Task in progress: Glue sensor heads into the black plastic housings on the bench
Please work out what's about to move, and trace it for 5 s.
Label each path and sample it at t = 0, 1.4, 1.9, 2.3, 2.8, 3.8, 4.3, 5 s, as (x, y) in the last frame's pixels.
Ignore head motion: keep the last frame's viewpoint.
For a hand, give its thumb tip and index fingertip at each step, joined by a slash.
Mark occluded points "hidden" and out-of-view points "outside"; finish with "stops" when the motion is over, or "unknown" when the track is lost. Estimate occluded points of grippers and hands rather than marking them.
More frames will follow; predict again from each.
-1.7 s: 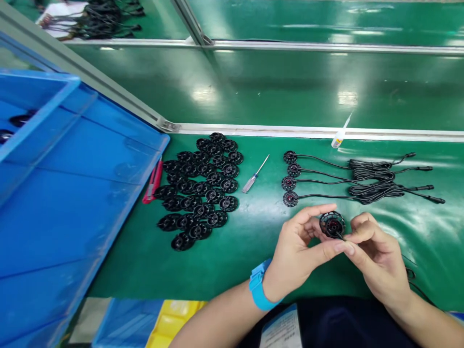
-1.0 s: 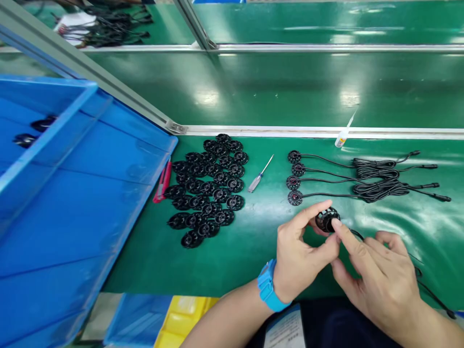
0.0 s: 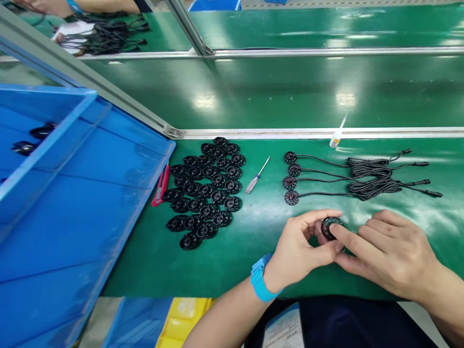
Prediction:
black round sensor housing with cable: (331, 228) (325, 220) (321, 218) (323, 218) (327, 224) (330, 228) (331, 232) (327, 223)
clear-handled screwdriver: (257, 177) (257, 177) (257, 177) (257, 177) (257, 177) (257, 177) (256, 181) (414, 245)
left hand: (345, 248)/(344, 216) (339, 238)/(335, 208) (332, 233)/(327, 203) (330, 232)/(328, 202) (339, 241)/(335, 208) (342, 247)/(338, 212) (347, 256)/(340, 216) (338, 240)/(335, 207)
right hand: (338, 247)/(333, 230) (333, 237)/(328, 223) (331, 238)/(327, 218) (332, 234)/(328, 217) (350, 240)/(352, 213) (351, 204)/(347, 200) (259, 180)/(260, 172) (364, 241)/(371, 238)

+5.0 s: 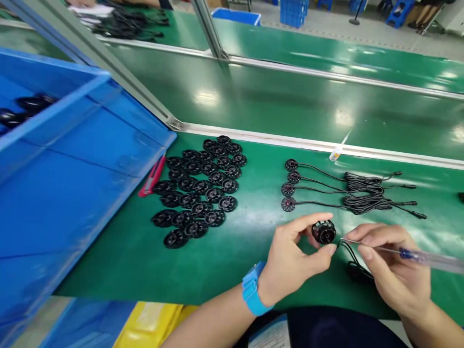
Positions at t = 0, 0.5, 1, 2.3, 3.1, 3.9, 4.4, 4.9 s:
clear-handled screwdriver: (407, 255) (382, 253) (383, 257) (377, 258) (374, 280) (406, 265) (396, 277) (375, 267)
right hand: (358, 252)/(366, 249) (345, 254)/(361, 254) (342, 254)/(357, 254) (340, 251)/(345, 257) (341, 254)/(340, 267) (368, 255)/(377, 254) (365, 259)/(352, 242) (335, 254)/(332, 244)

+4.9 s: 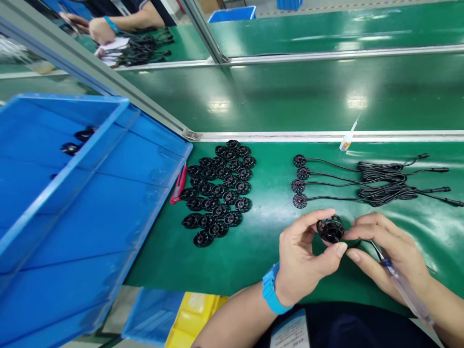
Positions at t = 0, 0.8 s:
clear-handled screwdriver: (392, 271) (408, 271)
left hand: (349, 249)/(335, 213) (352, 260)/(323, 221)

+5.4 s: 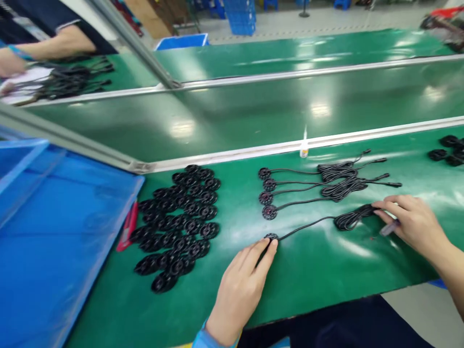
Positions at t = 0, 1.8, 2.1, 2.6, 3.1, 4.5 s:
black round sensor housing with cable: (271, 240) hidden (275, 210) (267, 220) stops
clear-handled screwdriver: (392, 226) hidden (413, 203) (343, 268) (373, 258) (367, 290)
black round sensor housing with cable: hidden (435, 155) (393, 172) (308, 236) (303, 232) (308, 243)
right hand: (379, 213)/(374, 207) (427, 156)/(437, 150) (387, 183)/(394, 160) (312, 251)/(310, 220) (339, 243)/(330, 238) (345, 254)/(327, 249)

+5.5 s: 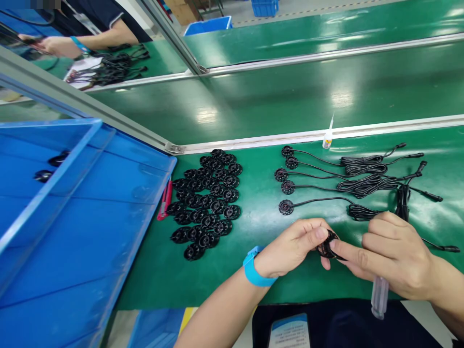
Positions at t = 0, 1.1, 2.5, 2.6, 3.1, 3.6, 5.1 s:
clear-handled screwdriver: (381, 290) (383, 267) (371, 271) (372, 272) (378, 269) (375, 266) (362, 261)
black round sensor housing with cable: (328, 244) (326, 232) (324, 217) (324, 217) (323, 218) (324, 223) (322, 218)
left hand: (328, 229)/(336, 248) (324, 229)/(335, 220) (329, 231)/(331, 201) (329, 232)/(329, 199) (327, 235)/(328, 200) (329, 237)/(333, 210) (326, 232)/(329, 204)
right hand: (349, 254)/(333, 245) (350, 241)/(349, 239) (344, 236)/(348, 234) (345, 236)/(346, 234) (349, 233)/(347, 232) (348, 233)/(345, 231) (336, 229)/(339, 226)

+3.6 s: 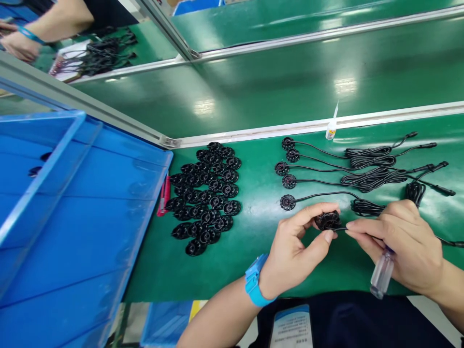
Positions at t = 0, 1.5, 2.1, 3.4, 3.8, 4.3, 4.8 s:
clear-handled screwdriver: (384, 268) (370, 261) (374, 261) (367, 264) (365, 262) (363, 260) (367, 257)
black round sensor housing with cable: (328, 220) (326, 215) (329, 216) (325, 216) (321, 215) (321, 212) (325, 214)
left hand: (334, 236)/(338, 207) (330, 229)/(333, 200) (335, 233)/(335, 199) (333, 229)/(332, 198) (328, 226)/(329, 203) (328, 221)/(328, 200) (329, 229)/(331, 199)
right hand: (354, 231)/(351, 229) (341, 227)/(344, 224) (343, 225)/(345, 223) (355, 230)/(345, 225) (342, 228)/(340, 227) (341, 226)/(341, 226) (342, 222)/(343, 221)

